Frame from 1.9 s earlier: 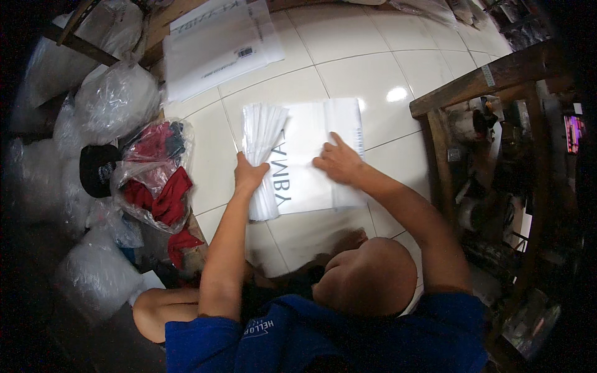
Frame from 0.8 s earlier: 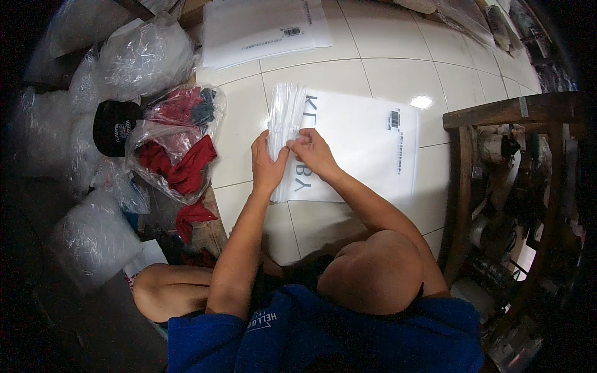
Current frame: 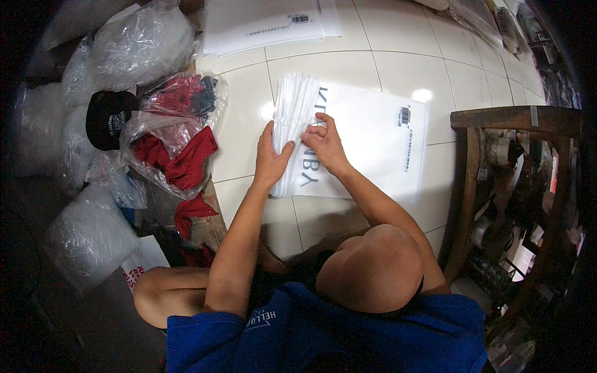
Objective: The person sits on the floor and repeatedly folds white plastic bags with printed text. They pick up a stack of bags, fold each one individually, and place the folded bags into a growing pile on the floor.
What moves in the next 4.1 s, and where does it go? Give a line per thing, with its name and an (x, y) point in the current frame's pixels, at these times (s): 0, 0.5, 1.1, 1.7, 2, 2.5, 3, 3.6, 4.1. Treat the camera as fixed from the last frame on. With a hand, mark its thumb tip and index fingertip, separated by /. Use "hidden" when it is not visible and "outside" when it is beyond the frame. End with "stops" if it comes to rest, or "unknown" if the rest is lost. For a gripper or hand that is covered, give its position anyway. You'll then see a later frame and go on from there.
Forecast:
right hand: (306, 136)/(315, 118) (304, 135)/(306, 133) (301, 137)/(307, 133) (313, 136)/(315, 127) (302, 136)/(306, 135) (312, 139)/(311, 133) (300, 141)/(305, 136) stops

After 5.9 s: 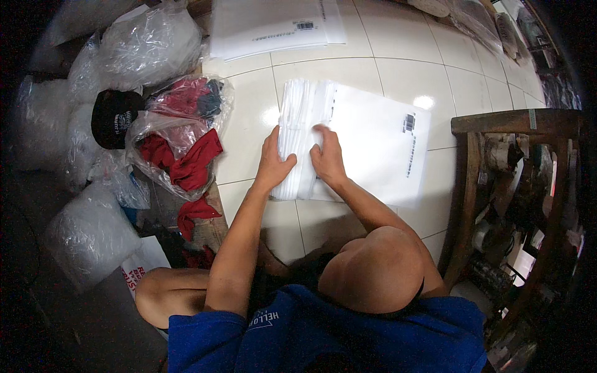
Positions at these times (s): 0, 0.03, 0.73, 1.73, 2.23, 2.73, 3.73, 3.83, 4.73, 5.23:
stack of white KLAMBY plastic bags: (355, 145) (355, 145) (367, 146) (356, 166) stops
small bundle of white KLAMBY plastic bags: hidden hidden (335, 133) (380, 159) (426, 156) (429, 94) outside outside (292, 22) (289, 22)
left hand: (293, 155)/(275, 127) (293, 156)/(275, 127) (304, 140)/(282, 122) (388, 137)/(377, 125) (472, 124)/(467, 104) (516, 62)/(505, 52) outside outside (242, 25)/(240, 25) (232, 26)/(228, 29)
right hand: (313, 146)/(315, 135) (310, 149)/(312, 139) (334, 148)/(340, 134) (402, 158)/(402, 136) (489, 135)/(517, 129) (503, 132)/(525, 127) unknown

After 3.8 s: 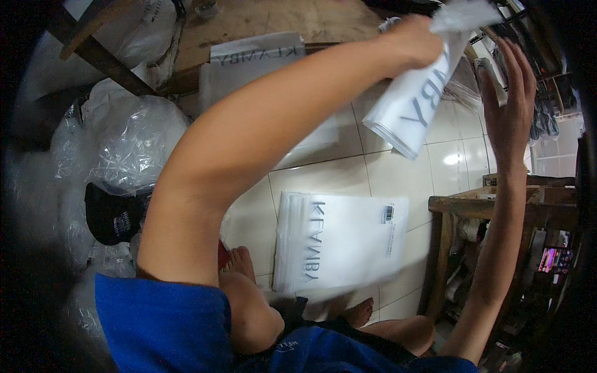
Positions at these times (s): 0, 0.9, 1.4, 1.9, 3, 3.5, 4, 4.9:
stack of white KLAMBY plastic bags: (343, 241) (343, 241) (343, 241) (343, 241) (333, 237) (336, 236) (323, 237) (338, 205)
small bundle of white KLAMBY plastic bags: (422, 89) (281, 103) (280, 104) (276, 101) (312, 120) stops
left hand: (435, 42)/(433, 46) (233, 104)/(230, 101) (223, 105)/(218, 106) (212, 98)/(202, 95) (298, 239)/(268, 220) (306, 239)/(278, 222) (300, 239)/(280, 220) (341, 232)/(310, 207)
right hand: (492, 74)/(499, 43) (374, 193)/(374, 181) (377, 206)/(378, 194) (422, 255)/(425, 242) (394, 232)/(398, 226) (394, 235)/(394, 228) (373, 239)/(389, 225) (373, 229)/(373, 217)

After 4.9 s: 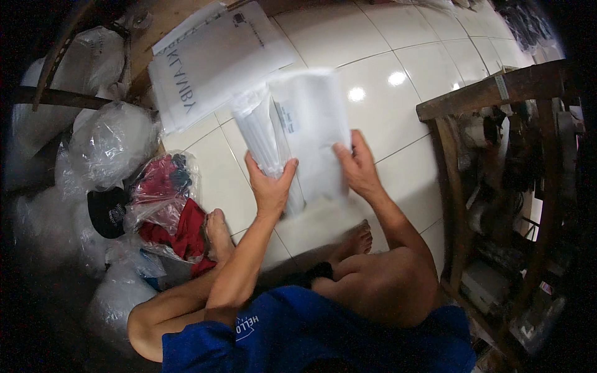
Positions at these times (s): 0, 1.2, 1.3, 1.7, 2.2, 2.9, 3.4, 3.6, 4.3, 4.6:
stack of white KLAMBY plastic bags: (300, 138) (292, 117) (291, 113) (333, 131) (296, 131) (292, 136) (312, 132) (309, 133) (289, 118) (289, 118)
left hand: (295, 161)/(256, 145) (310, 157)/(299, 142) (314, 156)/(301, 140) (315, 163)/(313, 147) (254, 146)/(251, 140) (253, 149)/(247, 145) (255, 148)/(249, 145) (255, 144)/(239, 145) (225, 101)/(202, 95) unknown
right hand: (335, 150)/(334, 137) (279, 131)/(285, 42) (283, 132)/(294, 44) (321, 169)/(345, 142) (355, 110)/(354, 105) (318, 138)/(316, 136) (380, 114)/(384, 107) (372, 117)/(378, 109) (346, 83)/(349, 71) unknown

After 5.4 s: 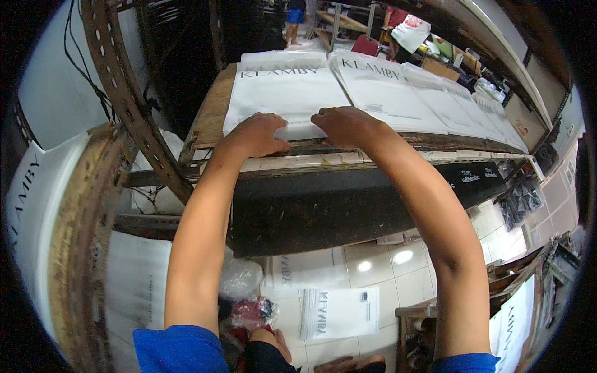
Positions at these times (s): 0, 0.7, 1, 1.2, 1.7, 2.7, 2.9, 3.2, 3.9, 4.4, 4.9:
second stack of white KLAMBY plastic bags: (285, 95) (292, 93) (293, 102) (287, 104) (292, 107) (330, 173) (337, 171) (346, 168) (396, 128) (374, 148) (388, 129)
left hand: (284, 146)/(281, 124) (289, 131)/(281, 114) (295, 144)/(289, 115) (287, 143)/(283, 120) (291, 121)/(288, 122) (262, 130)/(258, 112) (262, 127)/(257, 108) (255, 114)/(251, 96) (336, 85)/(326, 70) (355, 101)/(340, 87) (360, 118)/(344, 116)
right hand: (326, 138)/(321, 124) (312, 139)/(313, 133) (307, 139)/(309, 134) (305, 130)/(304, 124) (333, 107)/(330, 122) (399, 188)/(393, 190) (395, 187)/(390, 185) (415, 184)/(401, 187) (428, 113)/(425, 113) (400, 129)/(398, 135) (395, 127)/(398, 139)

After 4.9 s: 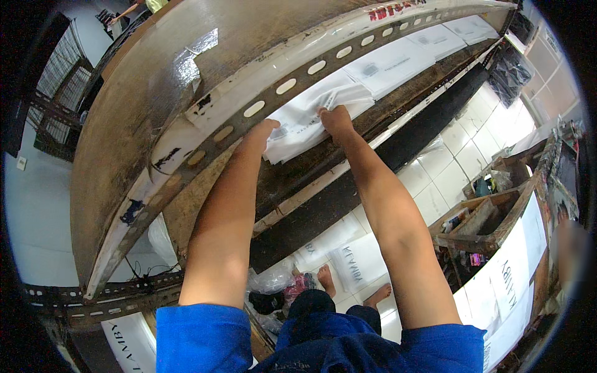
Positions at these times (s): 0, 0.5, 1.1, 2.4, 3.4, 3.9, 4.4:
second stack of white KLAMBY plastic bags: (312, 114) (323, 108) (300, 256) (343, 357) (391, 310) (388, 303) (385, 295)
left hand: (278, 123)/(265, 125) (278, 116)/(282, 120) (243, 242)/(265, 224) (328, 345)/(335, 340) (365, 308)/(359, 295) (361, 320)/(353, 311) (368, 307)/(349, 305)
right hand: (317, 110)/(329, 114) (348, 102)/(369, 95) (366, 244)/(355, 227) outside (402, 311)/(400, 306) (411, 289)/(412, 283) (407, 277)/(410, 269)

